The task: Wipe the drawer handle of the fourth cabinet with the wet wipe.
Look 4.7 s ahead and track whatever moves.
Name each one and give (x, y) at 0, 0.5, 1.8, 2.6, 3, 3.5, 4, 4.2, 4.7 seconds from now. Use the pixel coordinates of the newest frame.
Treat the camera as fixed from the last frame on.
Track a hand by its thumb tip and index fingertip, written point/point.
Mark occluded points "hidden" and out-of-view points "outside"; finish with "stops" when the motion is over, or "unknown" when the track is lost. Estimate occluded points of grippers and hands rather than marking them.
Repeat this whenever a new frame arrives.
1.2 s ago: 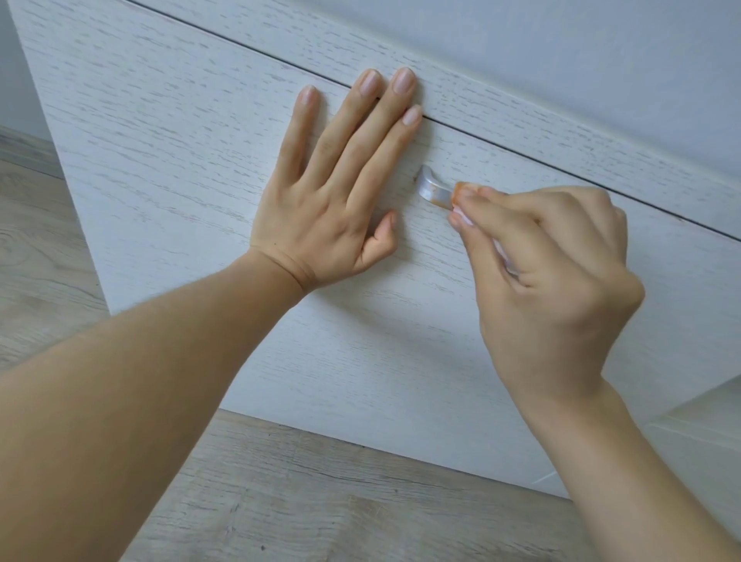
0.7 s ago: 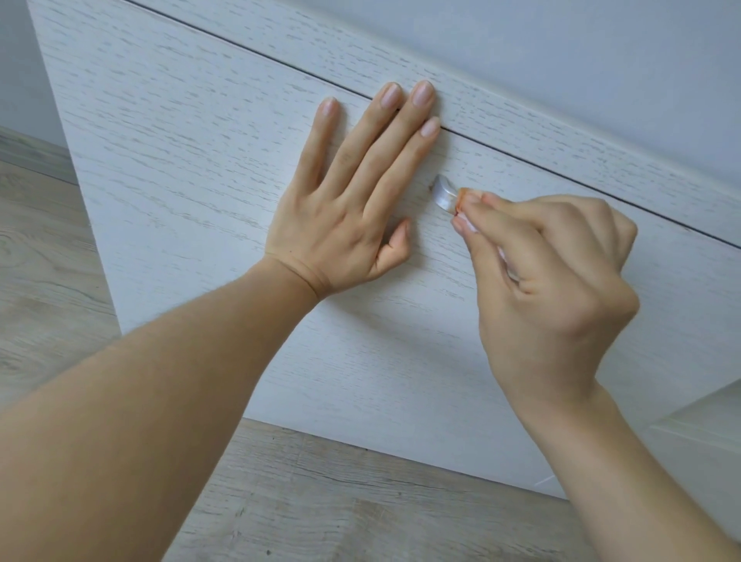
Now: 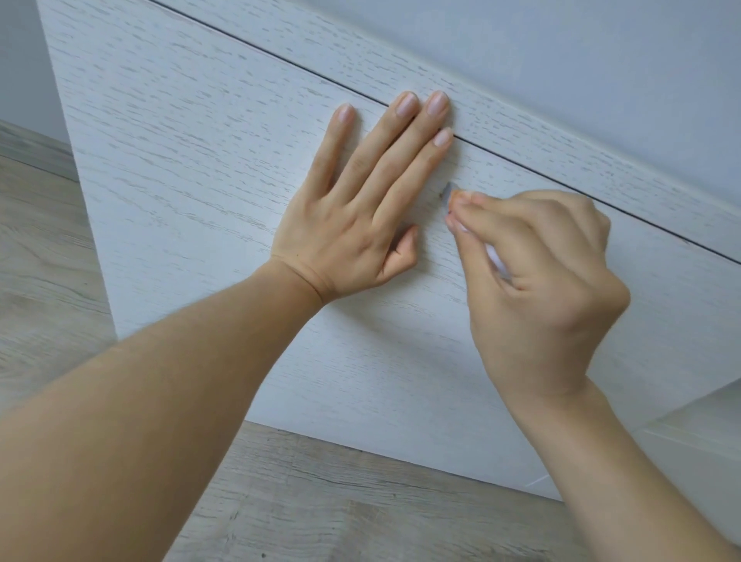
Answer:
white wet wipe with orange stain: (486, 245) (548, 246) (479, 228) (489, 243) (517, 254) (556, 267) (599, 281) (607, 285) outside
left hand: (412, 207)/(433, 112) (409, 209)/(429, 112) (419, 209)/(417, 108) (419, 205)/(409, 102) (417, 207)/(421, 107) (415, 205)/(420, 105) (413, 208)/(418, 110) (410, 206)/(417, 105) (588, 25)/outside
right hand: (481, 204)/(473, 209) (531, 203)/(528, 200) (460, 178)/(449, 185) (485, 206)/(479, 216) (514, 219)/(510, 216) (558, 237)/(558, 228) (568, 260)/(601, 227) (576, 265)/(598, 231) outside

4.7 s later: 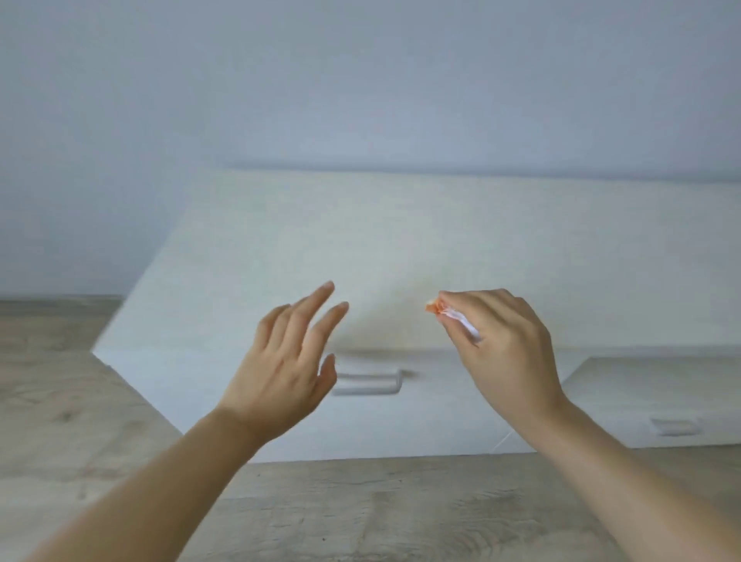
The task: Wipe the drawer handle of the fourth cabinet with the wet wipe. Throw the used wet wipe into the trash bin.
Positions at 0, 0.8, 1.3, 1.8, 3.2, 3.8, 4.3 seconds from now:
white wet wipe with orange stain: (454, 316) hidden hidden hidden outside outside outside

